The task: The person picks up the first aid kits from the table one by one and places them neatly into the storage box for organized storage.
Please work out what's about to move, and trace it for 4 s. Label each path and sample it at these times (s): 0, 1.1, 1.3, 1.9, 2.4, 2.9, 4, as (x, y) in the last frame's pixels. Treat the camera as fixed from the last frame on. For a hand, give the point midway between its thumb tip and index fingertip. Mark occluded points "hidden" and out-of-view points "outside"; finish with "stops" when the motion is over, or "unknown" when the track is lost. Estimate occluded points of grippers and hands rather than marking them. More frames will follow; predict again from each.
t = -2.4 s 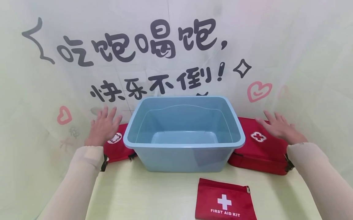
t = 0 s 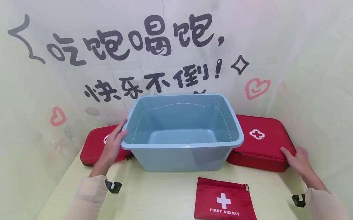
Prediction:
right hand: (285, 147) (282, 151) (281, 152) (277, 151) (275, 150) (278, 147) unknown

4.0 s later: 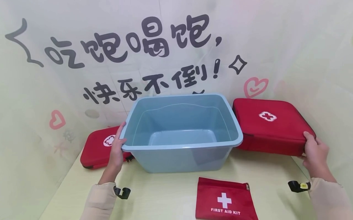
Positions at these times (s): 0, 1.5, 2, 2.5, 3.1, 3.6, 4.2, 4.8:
large red first aid case: hidden hidden hidden hidden (235, 99) (220, 101) (204, 106) (189, 107)

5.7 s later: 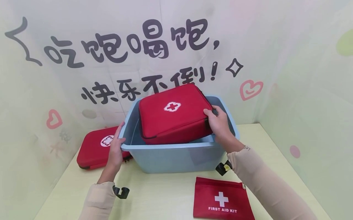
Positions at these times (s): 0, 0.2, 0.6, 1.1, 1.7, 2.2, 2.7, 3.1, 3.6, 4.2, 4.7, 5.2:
large red first aid case: (175, 115) (173, 116) (168, 123) (176, 135) stops
right hand: (202, 108) (199, 110) (190, 120) (192, 120) (218, 107) (237, 110) (239, 126) (237, 141) (234, 155) (229, 167) (226, 176) (223, 183)

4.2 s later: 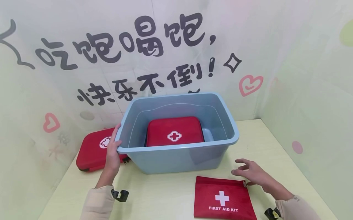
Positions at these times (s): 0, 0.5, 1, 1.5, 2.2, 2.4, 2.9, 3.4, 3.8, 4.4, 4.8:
flat red first aid pouch: (223, 198) (223, 198) (222, 199) (221, 202) (238, 191) (243, 190) (256, 179) (272, 176) (274, 166) (252, 139) (231, 123)
right hand: (229, 166) (226, 175) (223, 182) (223, 191) (243, 181) (248, 179) (261, 164) (274, 160) (276, 149) (261, 129) (242, 118)

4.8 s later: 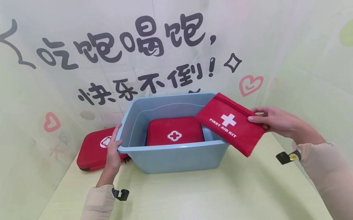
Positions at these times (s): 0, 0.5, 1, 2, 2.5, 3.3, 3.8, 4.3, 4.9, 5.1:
flat red first aid pouch: (231, 123) (220, 117) (217, 113) (217, 121) (214, 125) stops
right hand: (242, 118) (229, 113) (225, 109) (225, 104) (226, 104) (230, 104) (230, 110) (226, 115) (225, 119) (225, 118)

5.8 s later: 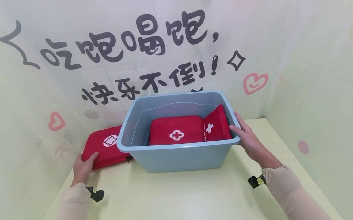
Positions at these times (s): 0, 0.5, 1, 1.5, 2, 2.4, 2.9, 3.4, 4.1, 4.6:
red hard-shell kit with round emblem: (108, 147) (108, 147) (108, 146) (109, 143) (107, 142) (97, 134) (90, 126) (86, 118) (104, 108) (123, 107)
left hand: (82, 153) (84, 158) (82, 157) (81, 148) (76, 146) (64, 145) (54, 142) (47, 136) (67, 124) (85, 120)

